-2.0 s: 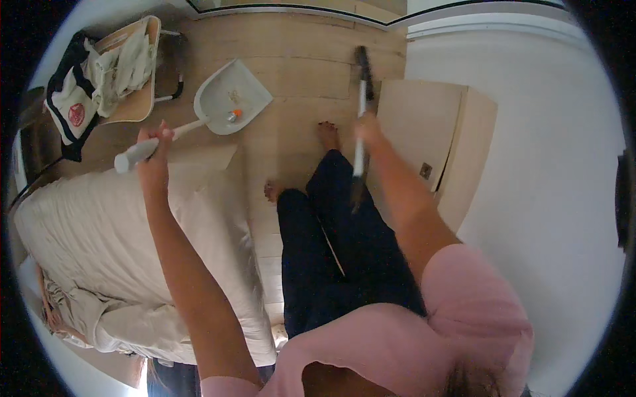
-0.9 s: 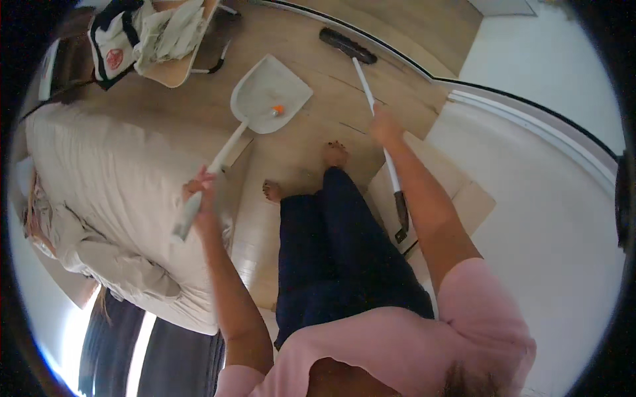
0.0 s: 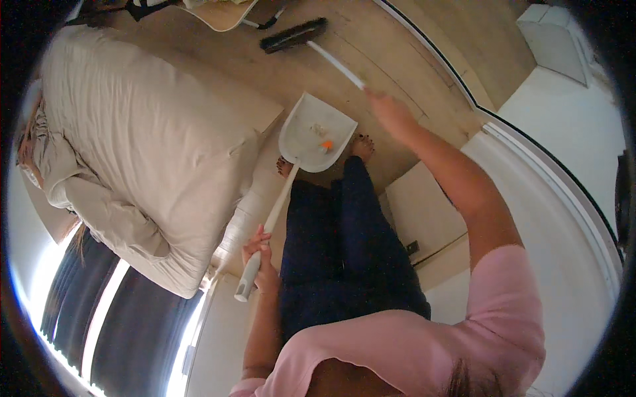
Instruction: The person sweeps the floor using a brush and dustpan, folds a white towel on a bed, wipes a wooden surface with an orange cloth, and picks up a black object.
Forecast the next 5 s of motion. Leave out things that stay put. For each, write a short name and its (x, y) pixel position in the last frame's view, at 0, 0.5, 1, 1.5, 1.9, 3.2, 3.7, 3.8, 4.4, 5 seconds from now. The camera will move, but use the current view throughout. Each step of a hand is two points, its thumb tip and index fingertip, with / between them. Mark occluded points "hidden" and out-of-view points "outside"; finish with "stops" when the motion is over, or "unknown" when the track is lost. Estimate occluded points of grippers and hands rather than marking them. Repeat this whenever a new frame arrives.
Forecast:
white-handled broom with black bristles: (338, 66) (359, 105) (391, 102) (411, 122) (348, 187) (344, 184) (405, 201) (391, 201) (385, 192) (360, 185)
white long-handled dustpan: (312, 139) (301, 152) (299, 161) (300, 177) (307, 185) (296, 211) (304, 218) (300, 221) (296, 223) (288, 219)
left hand: (266, 243)/(263, 246) (258, 251)/(257, 253) (268, 242)/(266, 243) (271, 238)/(268, 238) (268, 230)/(265, 231) (256, 238)/(255, 238) (252, 245)/(251, 245) (253, 245)/(251, 245) (264, 244)/(261, 244) (252, 255)/(250, 255)
right hand: (370, 102)/(371, 89) (405, 149)/(400, 128) (408, 146)/(415, 132) (409, 167)/(416, 152) (353, 232)/(357, 218) (338, 216)/(344, 211) (390, 217)/(403, 207) (378, 219)/(388, 210) (374, 216)/(385, 206) (352, 215)/(362, 202)

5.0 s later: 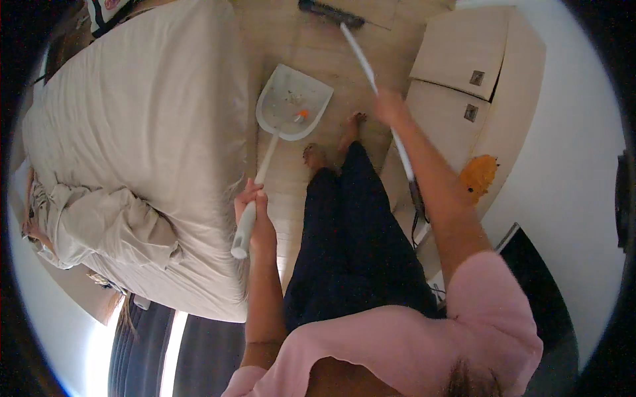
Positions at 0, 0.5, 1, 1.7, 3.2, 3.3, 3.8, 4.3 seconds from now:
white-handled broom with black bristles: (361, 58) (342, 122) (399, 108) (362, 60) (451, 5) (428, 10) (412, 11) outside
white long-handled dustpan: (290, 109) (293, 120) (300, 137) (300, 130) (336, 2) outside outside outside
left hand: (263, 193)/(261, 195) (269, 198)/(264, 198) (271, 212)/(267, 212) (268, 208)/(265, 208) (264, 71)/(260, 73) (271, 57)/(267, 59) (295, 28)/(291, 29) (279, 33)/(276, 36)
right hand: (375, 98)/(376, 79) (366, 165)/(365, 146) (397, 141)/(401, 130) (371, 93)/(372, 86) (446, 26)/(447, 24) (429, 45)/(432, 36) (419, 52)/(418, 45) (412, 3)/outside

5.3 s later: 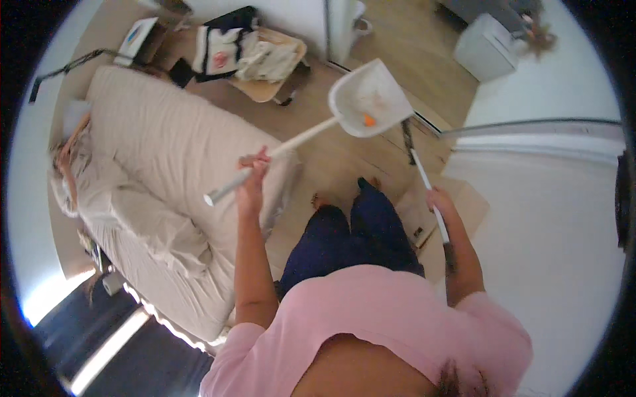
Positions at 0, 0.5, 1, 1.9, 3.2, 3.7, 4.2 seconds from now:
white-handled broom with black bristles: (421, 171) (423, 154) (448, 143) (456, 136) (456, 136) (456, 136) hidden
white long-handled dustpan: (363, 102) (355, 113) (384, 119) (382, 122) (383, 120) (383, 120) hidden
orange cloth with a dark patterned side: hidden hidden hidden hidden (422, 163) (294, 106) (255, 103)
left hand: (259, 162)/(259, 163) (361, 67)/(360, 62) (415, 89)/(421, 85) (424, 96)/(431, 87) (327, 145)/(326, 142) (280, 88)/(289, 90) (244, 86)/(238, 91)
right hand: (427, 191)/(426, 194) (426, 162)/(421, 160) (461, 144)/(455, 143) (477, 153)/(473, 157) (420, 170)/(421, 167) (313, 103)/(304, 100) (292, 59)/(289, 53)

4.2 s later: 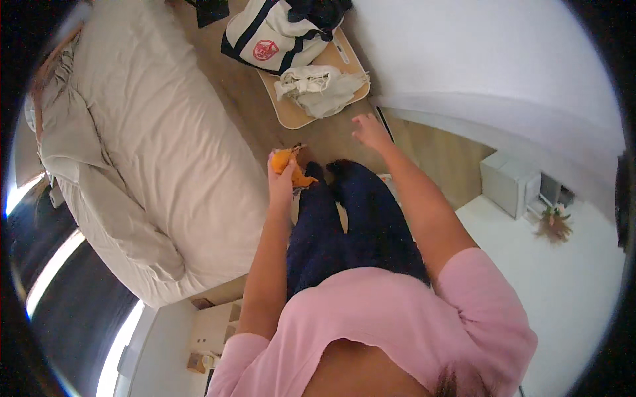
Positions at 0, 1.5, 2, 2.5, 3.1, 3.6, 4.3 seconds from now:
orange cloth with a dark patterned side: (289, 168) (296, 120) stops
white fringed towel: (319, 88) (365, 73) (303, 45) (129, 96) (176, 97) (223, 23) outside
left hand: (291, 160)/(279, 150) (357, 123)/(329, 93) (226, 45)/(214, 32) (35, 196)/(37, 186) (194, 138)/(199, 130) (85, 22)/(94, 11) (193, 12)/(167, 3)
right hand: (356, 134)/(356, 121) (406, 43)/(396, 44) (389, 18)/outside unknown

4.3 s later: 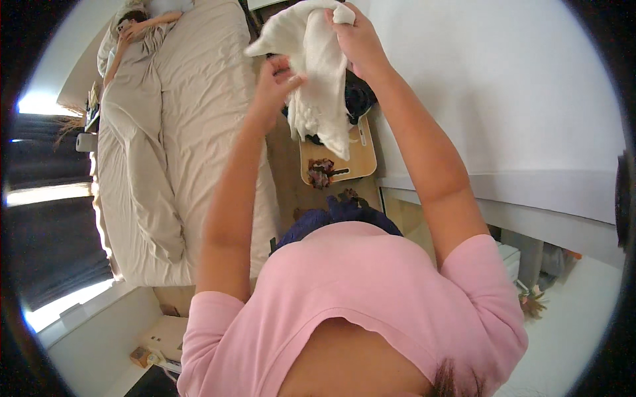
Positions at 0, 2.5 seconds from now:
white fringed towel: (314, 69) (250, 59)
left hand: (303, 76)/(289, 62) (86, 74)/(80, 72)
right hand: (328, 16)/(325, 12) outside

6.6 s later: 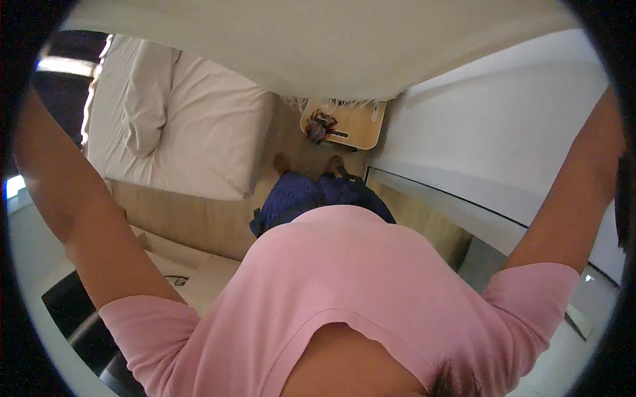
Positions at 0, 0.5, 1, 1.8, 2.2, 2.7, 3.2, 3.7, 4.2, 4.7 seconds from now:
white fringed towel: hidden hidden (125, 188) (209, 104) (148, 105) (137, 110) (130, 143) (154, 151) (216, 147) (222, 134)

